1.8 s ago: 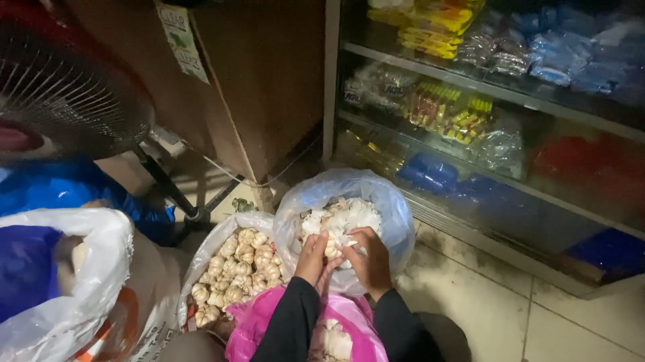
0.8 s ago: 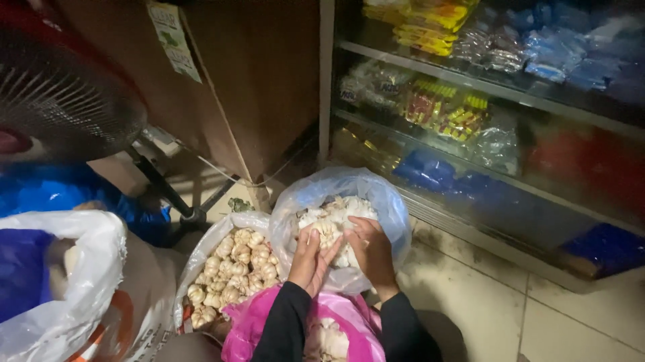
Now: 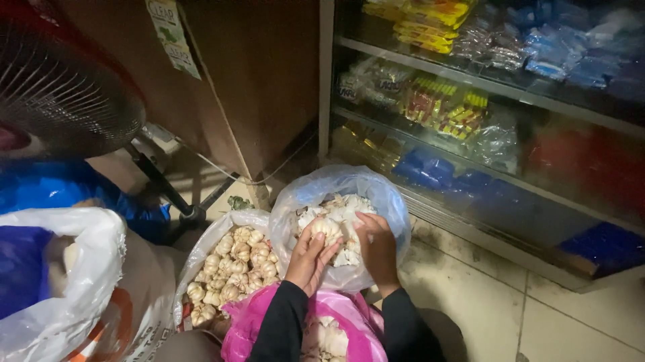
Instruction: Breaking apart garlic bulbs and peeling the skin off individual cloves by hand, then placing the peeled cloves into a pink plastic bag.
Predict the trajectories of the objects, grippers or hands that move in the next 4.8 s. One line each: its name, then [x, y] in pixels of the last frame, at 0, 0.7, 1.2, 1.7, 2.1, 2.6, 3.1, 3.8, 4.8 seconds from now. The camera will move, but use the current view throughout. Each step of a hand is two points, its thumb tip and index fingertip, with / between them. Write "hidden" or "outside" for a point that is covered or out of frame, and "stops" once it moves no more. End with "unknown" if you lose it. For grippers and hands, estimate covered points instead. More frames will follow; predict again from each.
cream garlic bulb: [326, 230] [329, 231] [337, 233] [335, 232] [339, 235] [331, 232] [328, 229] [324, 227] [332, 231]
left hand: [322, 233]/[320, 218] [332, 235]/[325, 214] [338, 241]/[330, 219] [334, 239]/[328, 216] [337, 240]/[333, 219] [329, 233]/[326, 216] [329, 229]/[323, 217] [328, 228]/[317, 216] [333, 236]/[328, 218]
right hand: [357, 225]/[356, 212] [348, 224]/[348, 211] [352, 223]/[351, 225] [354, 220]/[344, 219] [352, 219]/[349, 235] [345, 237]/[343, 233] [335, 241]/[340, 224] [336, 236]/[340, 226] [357, 220]/[351, 221]

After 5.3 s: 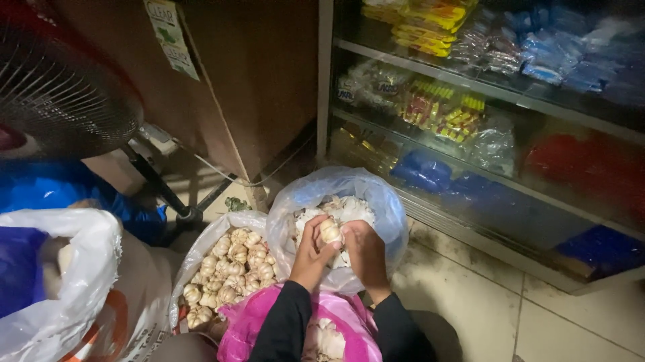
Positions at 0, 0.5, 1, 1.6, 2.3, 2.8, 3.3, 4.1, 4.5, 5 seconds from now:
left hand: [340, 244]/[327, 218] [338, 250]/[327, 216] [338, 247]/[327, 217] [335, 246]/[329, 218] [349, 259]/[339, 219] [342, 248]/[329, 215] [340, 249]/[331, 218] [337, 249]/[330, 214] [340, 245]/[326, 211] [334, 249]/[332, 222]

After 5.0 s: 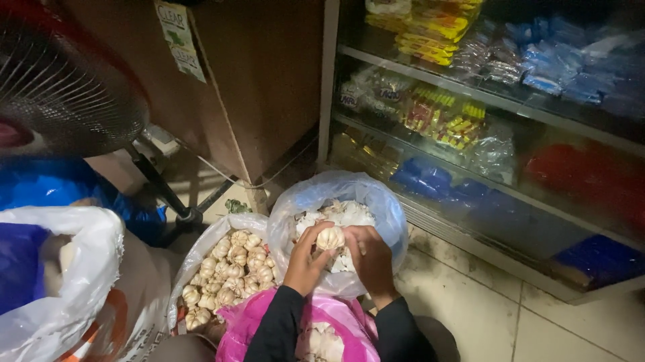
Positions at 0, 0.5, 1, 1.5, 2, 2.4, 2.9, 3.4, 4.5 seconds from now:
right hand: [347, 236]/[344, 231] [341, 241]/[339, 230] [338, 244]/[339, 237] [355, 234]/[348, 232] [342, 254]/[337, 236] [349, 247]/[340, 233] [345, 242]/[336, 228] [347, 240]/[341, 240] [332, 244]/[332, 230]

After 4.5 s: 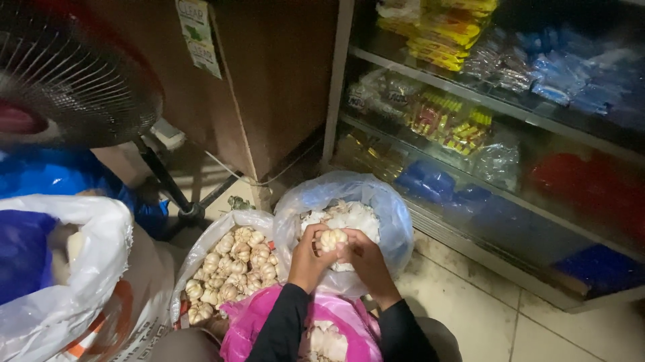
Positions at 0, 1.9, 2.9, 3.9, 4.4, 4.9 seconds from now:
white papery garlic bulb: hidden [320, 310] [332, 282] [349, 256] [336, 250] [341, 254]
left hand: [342, 251]/[330, 228] [308, 301]/[316, 290] [319, 269]/[325, 269] [359, 259]/[343, 240] [339, 252]/[328, 234] [327, 240]/[333, 236]
right hand: [338, 245]/[338, 232] [321, 350]/[315, 345] [342, 284]/[339, 278] [362, 245]/[350, 246] [379, 235]/[371, 232] [355, 244]/[347, 243]

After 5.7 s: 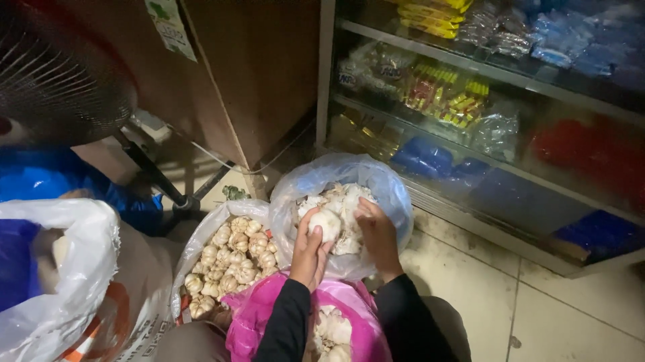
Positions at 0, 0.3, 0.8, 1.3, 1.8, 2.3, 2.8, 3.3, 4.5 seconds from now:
left hand: [321, 226]/[316, 208] [322, 225]/[315, 208] [325, 226]/[322, 211] [307, 218]/[306, 205] [321, 223]/[310, 209] [326, 226]/[313, 211] stops
right hand: [357, 214]/[356, 202] [331, 233]/[328, 218] [336, 227]/[336, 232] [356, 218]/[358, 222] [344, 225]/[340, 220] [330, 229]/[335, 215] [350, 222]/[348, 215] [341, 226]/[345, 235] [348, 224]/[348, 224]

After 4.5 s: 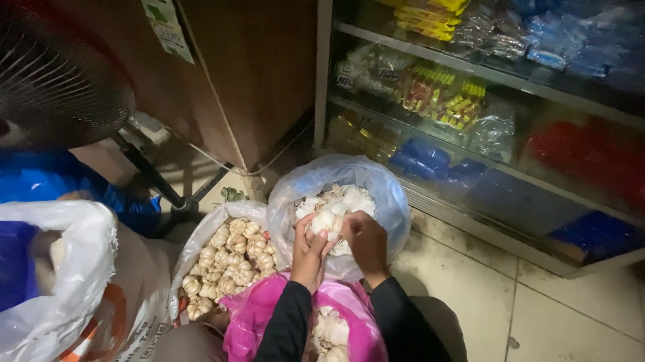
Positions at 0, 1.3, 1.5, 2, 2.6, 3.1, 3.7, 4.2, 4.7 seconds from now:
left hand: [328, 228]/[315, 212] [318, 228]/[316, 215] [319, 230]/[322, 219] [314, 231]/[318, 221] [325, 226]/[332, 224] [339, 237]/[316, 214] [346, 248]/[333, 214] [338, 242]/[324, 211] [334, 243]/[322, 214]
right hand: [346, 224]/[346, 224] [341, 224]/[343, 218] [349, 221]/[345, 223] [343, 221]/[343, 215] [348, 228]/[338, 220] [332, 232]/[332, 210] [347, 225]/[346, 219] [336, 236]/[332, 227] [333, 235]/[336, 237]

